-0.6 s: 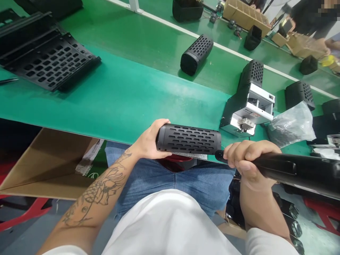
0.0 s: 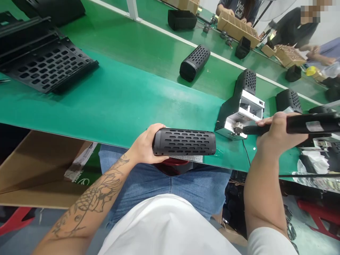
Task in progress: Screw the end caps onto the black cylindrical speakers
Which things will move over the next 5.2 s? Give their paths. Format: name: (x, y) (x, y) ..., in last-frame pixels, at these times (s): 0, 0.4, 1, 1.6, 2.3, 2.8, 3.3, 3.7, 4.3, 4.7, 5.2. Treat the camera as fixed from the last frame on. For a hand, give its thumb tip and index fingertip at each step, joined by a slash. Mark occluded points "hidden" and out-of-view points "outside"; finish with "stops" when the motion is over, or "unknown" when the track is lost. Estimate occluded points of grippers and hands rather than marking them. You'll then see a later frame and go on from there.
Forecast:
black perforated cylindrical speaker: (184, 142) (185, 141) (185, 142) (185, 143) (184, 142) (183, 143) (175, 143) (174, 143) (187, 145) (192, 145) (186, 139)
black electric screwdriver: (295, 125) (289, 152) (243, 160) (246, 166) (291, 132) (196, 181) (180, 154) (183, 156) (298, 124) (312, 145) (284, 163)
left hand: (167, 155)/(166, 127) (168, 155)/(166, 126) (169, 156)/(167, 128) (170, 156)/(167, 128) (169, 155)/(166, 127) (171, 156)/(166, 128) (172, 156)/(167, 129) (172, 155)/(166, 127) (185, 190)/(193, 183) (194, 161)/(208, 138) (198, 154)/(200, 127)
right hand: (279, 114)/(280, 117) (286, 138)/(289, 143) (198, 158)/(208, 155) (203, 165)/(213, 157) (279, 119)/(276, 125) (157, 184)/(168, 165) (140, 164)/(153, 155) (139, 167)/(152, 159) (280, 110)/(279, 116) (295, 129)/(295, 133) (256, 160)/(258, 154)

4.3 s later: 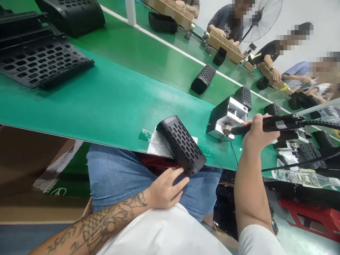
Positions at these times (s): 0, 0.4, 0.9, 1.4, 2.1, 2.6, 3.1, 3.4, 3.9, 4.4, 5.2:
black electric screwdriver: (271, 125) (279, 139) (260, 150) (253, 150) (243, 150) (270, 127) (265, 146) (242, 151) (229, 145) (229, 147) (274, 135)
left hand: (179, 190)/(187, 181) (187, 160)/(201, 139) (191, 154)/(193, 129) (192, 153)/(193, 128) (192, 152)/(193, 128) (192, 151)/(193, 127) (180, 153)/(188, 128) (182, 152)/(189, 129) (181, 152)/(189, 129) (182, 152)/(189, 129) (174, 152)/(179, 126)
right hand: (258, 114)/(257, 119) (268, 128)/(268, 131) (240, 150)/(241, 146) (223, 148)/(233, 147) (216, 150)/(226, 150) (259, 117)/(261, 121) (261, 139)/(261, 140) (212, 155)/(218, 147) (191, 151)/(203, 148) (197, 152)/(206, 147) (263, 122)/(265, 125)

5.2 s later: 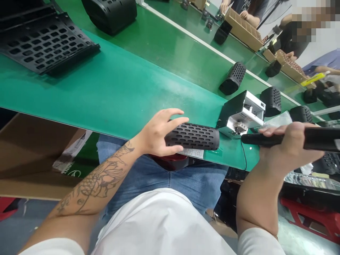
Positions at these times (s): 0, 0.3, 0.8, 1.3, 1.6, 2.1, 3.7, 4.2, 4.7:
black perforated cylindrical speaker: (190, 137) (188, 137) (188, 137) (179, 136) (179, 136) (178, 135) (199, 55) stops
black perforated cylindrical speaker: (110, 13) (110, 13) (110, 13) (110, 13) (110, 13) (110, 13) (110, 13) (143, 11) (182, 123)
black electric screwdriver: (303, 139) (289, 125) (283, 163) (210, 146) (206, 133) (207, 143) hidden (296, 145) (311, 139)
left hand: (183, 148)/(189, 121) (171, 148)/(173, 118) (171, 148)/(174, 119) (173, 149)/(174, 120) (173, 150)/(175, 120) (174, 150)/(175, 119) (175, 53)/(163, 35) (138, 25)/(124, 15) (158, 136)/(155, 108)
right hand: (292, 123)/(292, 126) (279, 115)/(279, 120) (293, 158)/(287, 149) (161, 150)/(177, 141) (161, 138)/(181, 137) (156, 151)/(176, 145) unknown

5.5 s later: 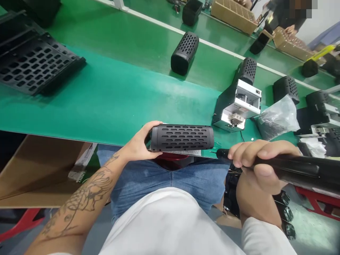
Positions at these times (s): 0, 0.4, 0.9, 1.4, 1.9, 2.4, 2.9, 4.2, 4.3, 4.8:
black electric screwdriver: (292, 168) (280, 160) (270, 155) (297, 123) (293, 130) (247, 160) (232, 151) (288, 116) (288, 116) (219, 177)
right hand: (259, 169)/(264, 159) (242, 156)/(248, 152) (227, 152)/(239, 152) (282, 109)/(287, 113) (283, 116)/(283, 121) (208, 164)/(218, 151) (192, 154)/(204, 148) (276, 105)/(272, 110) (274, 106)/(273, 112) (184, 189)/(195, 164)

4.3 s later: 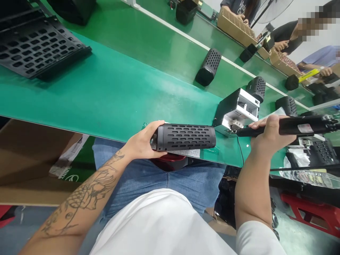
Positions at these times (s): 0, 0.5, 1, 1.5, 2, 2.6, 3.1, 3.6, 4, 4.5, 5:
black perforated cylindrical speaker: (184, 137) (183, 138) (179, 138) (177, 139) (175, 139) (178, 141) (186, 144) (184, 134) stops
black electric screwdriver: (286, 126) (244, 170) (199, 157) (191, 150) (190, 157) (302, 119) (301, 136) (294, 163) (280, 153) (272, 154) (288, 125)
left hand: (165, 151)/(165, 122) (166, 152)/(166, 123) (168, 155)/(168, 124) (168, 155)/(167, 123) (169, 154)/(167, 124) (174, 174)/(161, 157) (191, 163)/(208, 148) (196, 149)/(199, 123) stops
right hand: (274, 115)/(272, 121) (208, 181)/(213, 160) (152, 159)/(170, 153) (151, 161)/(166, 153) (146, 176)/(164, 158) (279, 105)/(275, 113) (283, 122)/(279, 128) (258, 160)/(258, 152) (239, 150)/(246, 149) (229, 154)/(239, 152) (273, 110)/(273, 117)

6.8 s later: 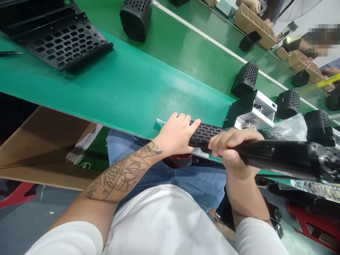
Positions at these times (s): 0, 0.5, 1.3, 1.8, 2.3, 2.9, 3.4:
black perforated cylindrical speaker: (198, 135) (196, 134) (190, 135) (187, 134) (193, 135) (192, 112) (199, 51)
black electric screwdriver: (274, 157) (301, 129) (249, 149) (226, 138) (278, 148) (308, 128) hidden
left hand: (195, 144)/(197, 122) (194, 144)/(198, 121) (180, 148)/(181, 118) (180, 149)/(182, 119) (179, 148)/(180, 117) (178, 125)/(172, 101) (199, 66)/(186, 48)
right hand: (224, 154)/(234, 148) (292, 114)/(285, 121) (187, 153)/(197, 140) (172, 149)/(187, 140) (209, 167)/(217, 143) (288, 113)/(286, 121) unknown

